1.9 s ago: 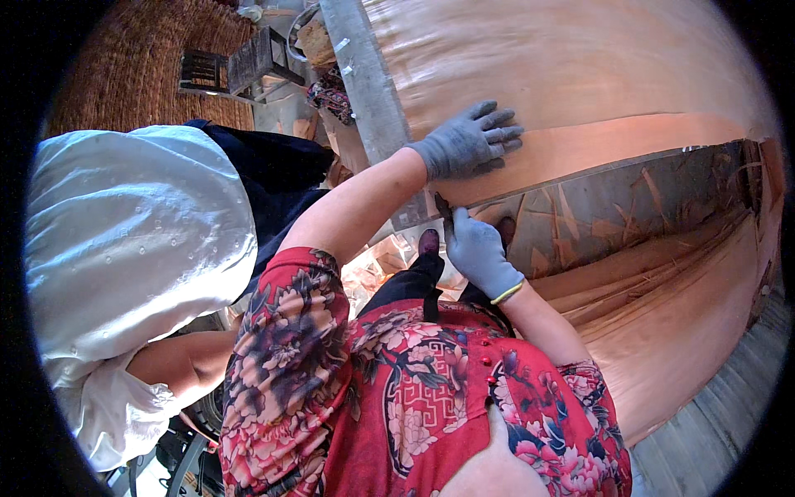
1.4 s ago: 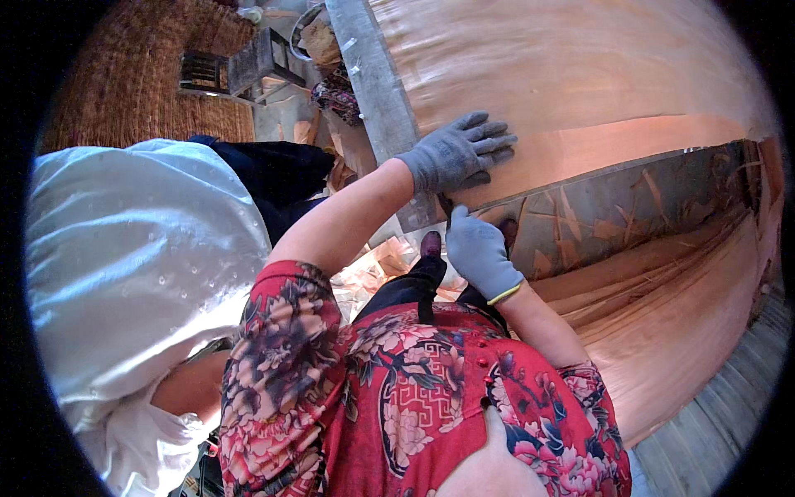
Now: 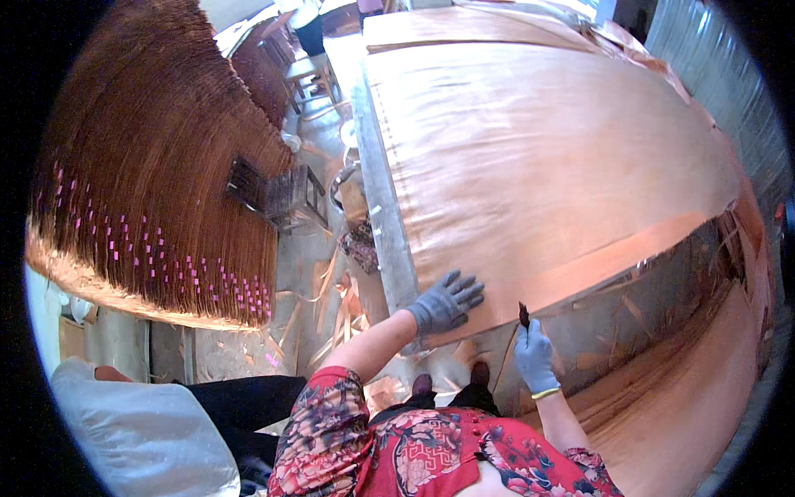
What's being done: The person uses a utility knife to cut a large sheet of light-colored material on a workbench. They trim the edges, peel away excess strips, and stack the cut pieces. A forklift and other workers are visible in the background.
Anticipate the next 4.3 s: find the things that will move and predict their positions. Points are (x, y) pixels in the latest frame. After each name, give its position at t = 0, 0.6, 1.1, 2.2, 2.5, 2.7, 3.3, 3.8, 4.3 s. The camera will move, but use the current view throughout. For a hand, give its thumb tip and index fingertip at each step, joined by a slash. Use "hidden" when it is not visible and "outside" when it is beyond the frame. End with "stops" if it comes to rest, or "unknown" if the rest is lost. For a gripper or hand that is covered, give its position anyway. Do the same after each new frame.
black utility knife: (523, 316) (499, 266) (498, 264) (481, 242) (476, 235) (476, 235) hidden hidden hidden
left hand: (465, 318)/(481, 297) (465, 326)/(483, 301) (347, 336)/(337, 305) (261, 317)/(259, 316) (256, 237)/(255, 236) (260, 191)/(258, 187) (288, 124)/(286, 120) (287, 159)/(285, 162) (294, 99)/(290, 101)
right hand: (521, 329)/(528, 331) (505, 282)/(514, 267) (525, 275)/(530, 260) (486, 218)/(499, 208) (400, 155)/(410, 147) (379, 120)/(387, 114) (340, 69)/(343, 66) (343, 52)/(344, 49) (351, 42)/(355, 39)

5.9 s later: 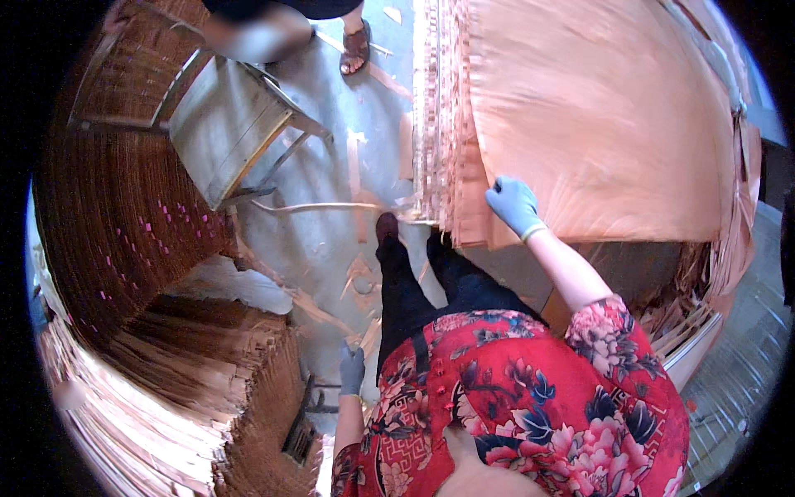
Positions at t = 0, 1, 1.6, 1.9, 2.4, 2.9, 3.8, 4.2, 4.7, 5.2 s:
large wood veneer sheet: (590, 124) (658, 65) (655, 77) (641, 67) (622, 47) (599, 47) (574, 66) (555, 110) (641, 156) (641, 156)
black and gold mobile phone: hidden outside outside outside outside outside outside outside (546, 144) (561, 380)
left hand: (360, 351)/(344, 341) (388, 294)/(367, 278) (450, 177)/(437, 141) (456, 130)/(452, 101) (464, 18)/(453, 18) outside outside (356, 24)/(342, 22) (454, 128)/(454, 100) (494, 289)/(527, 262)
right hand: (496, 191)/(498, 192) (747, 191)/(745, 180) (705, 203)/(701, 209) (708, 196)/(705, 203) (753, 167)/(754, 180) (743, 236)/(745, 249) (667, 232)/(667, 236) (540, 205)/(533, 207) (491, 330)/(486, 327) (531, 318)/(528, 307)

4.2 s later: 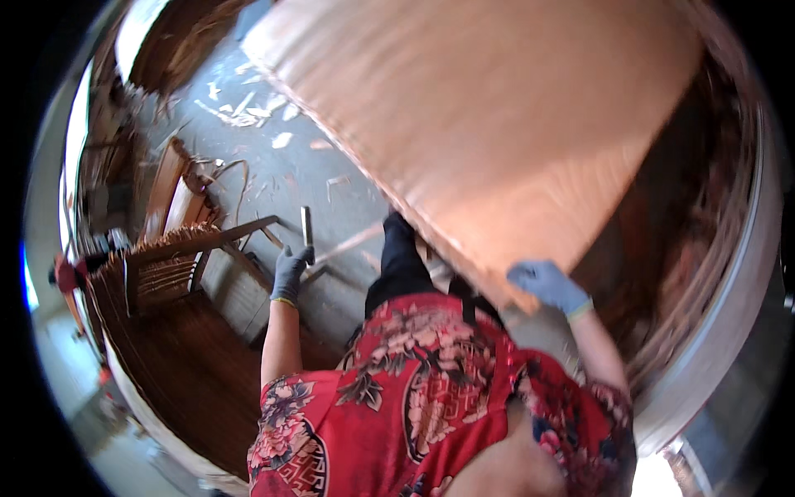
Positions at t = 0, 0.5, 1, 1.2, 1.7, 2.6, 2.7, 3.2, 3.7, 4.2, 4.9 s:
large wood veneer sheet: (491, 118) (712, 372) stops
black and gold mobile phone: (307, 230) (462, 262) (587, 360) (629, 364) (602, 410) (588, 454) (590, 453) (596, 449) (607, 445) (614, 453) (614, 439)
left hand: (309, 245)/(301, 247) (426, 274)/(411, 240) (534, 334)/(551, 292) (585, 358)/(603, 333) (595, 299)/(595, 280) (663, 396)/(682, 388) (660, 397)/(677, 392) (661, 399)/(673, 393) (660, 404)/(671, 396) (658, 410)/(669, 402) (660, 402)/(671, 394)
right hand: (518, 277)/(517, 276) (559, 347)/(555, 345) (572, 337)/(571, 323) (615, 336)/(608, 324) (598, 391)/(589, 388) (578, 451)/(583, 444) (582, 447)/(587, 442) (590, 444)/(595, 435) (601, 441)/(606, 434) (607, 452)/(610, 450) (615, 434)/(611, 431)

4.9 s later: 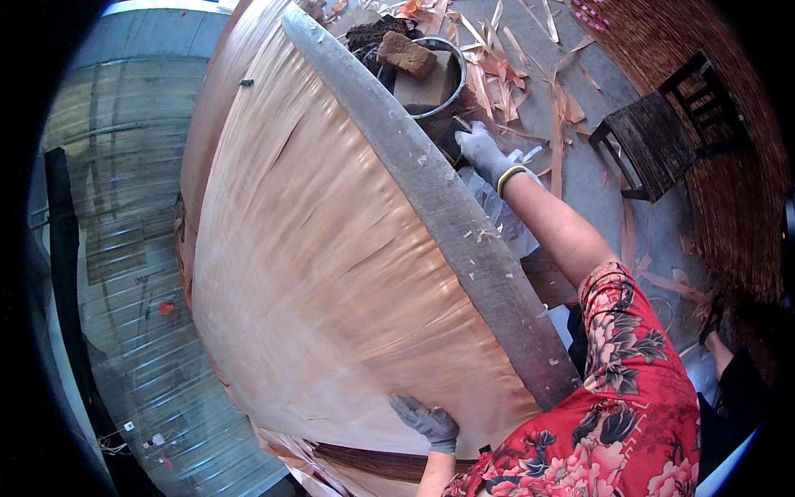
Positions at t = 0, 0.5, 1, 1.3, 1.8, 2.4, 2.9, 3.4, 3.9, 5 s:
left hand: (438, 406)/(404, 395) (441, 401)/(407, 390) (444, 395)/(408, 386) (443, 392)/(408, 384) (445, 387)/(408, 381) (443, 390)/(401, 400) (467, 391)/(428, 395) (478, 386)/(438, 389) (511, 151)/(447, 140) (475, 62)/(466, 73)
right hand: (458, 134)/(465, 131) (498, 129)/(494, 119) (567, 201)/(561, 183) (594, 276)/(592, 261) (639, 355)/(640, 343) (668, 261)/(662, 255) (558, 193)/(545, 181) (518, 160)/(515, 149) (512, 144)/(514, 138) (480, 57)/(431, 81)

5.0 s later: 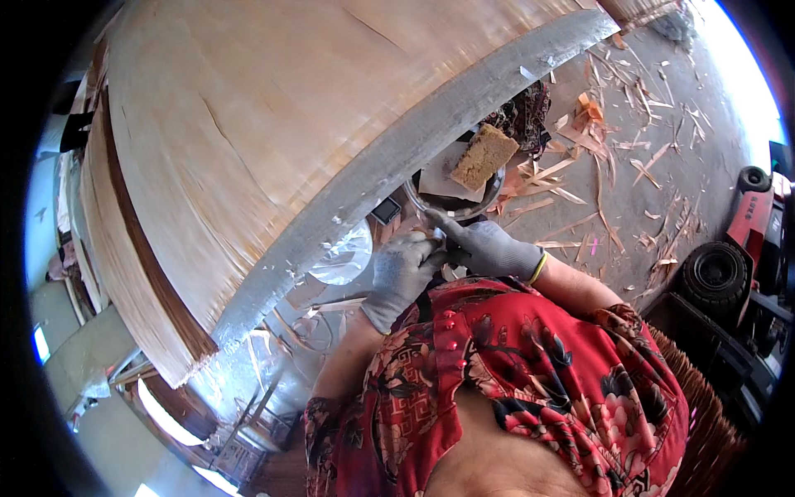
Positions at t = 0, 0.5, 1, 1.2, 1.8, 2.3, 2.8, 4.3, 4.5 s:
white paper tape strip: (439, 234) (481, 206) (446, 170) (449, 165) (456, 160) (430, 197) (344, 343) (671, 126) (673, 112)
yellow-brown sponge: (483, 157) (483, 157) (467, 171) (472, 172) (471, 174) (438, 174) hidden (479, 204) (479, 204)
left hand: (445, 255)/(439, 239) (453, 215)/(454, 224) (428, 189)/(431, 195) (428, 190)/(429, 196) (437, 186)/(434, 189) (411, 227)/(406, 232) (388, 335)/(385, 341) (668, 113)/(661, 118) (666, 104)/(661, 107)
right hand: (457, 251)/(433, 205) (513, 199)/(489, 183) (486, 167)/(468, 157) (492, 172)/(473, 161) (490, 184)/(488, 165) (455, 176)/(458, 166) (471, 180)/(464, 162) (679, 119)/(663, 99) (678, 104)/(669, 102)

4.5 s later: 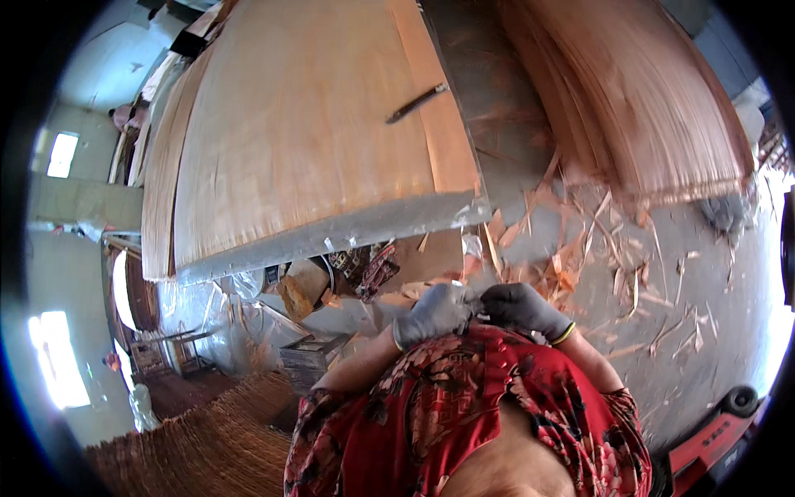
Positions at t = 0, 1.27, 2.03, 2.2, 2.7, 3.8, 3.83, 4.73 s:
white paper tape strip: (481, 316) (506, 159) (514, 125) (502, 135) (507, 128) (462, 188) (462, 187) (488, 98)
left hand: (474, 304)/(472, 304) (530, 174)/(535, 180) (528, 146)/(526, 147) (532, 163)/(532, 164) (529, 175)/(533, 173) (474, 205)/(440, 187) (474, 205)/(439, 187) (475, 157)/(431, 152)
right hand: (489, 310)/(482, 303) (518, 169)/(513, 170) (512, 143)/(507, 153) (511, 147)/(499, 153) (517, 144)/(514, 156) (483, 182)/(496, 188) (484, 182)/(498, 188) (481, 81)/(490, 88)

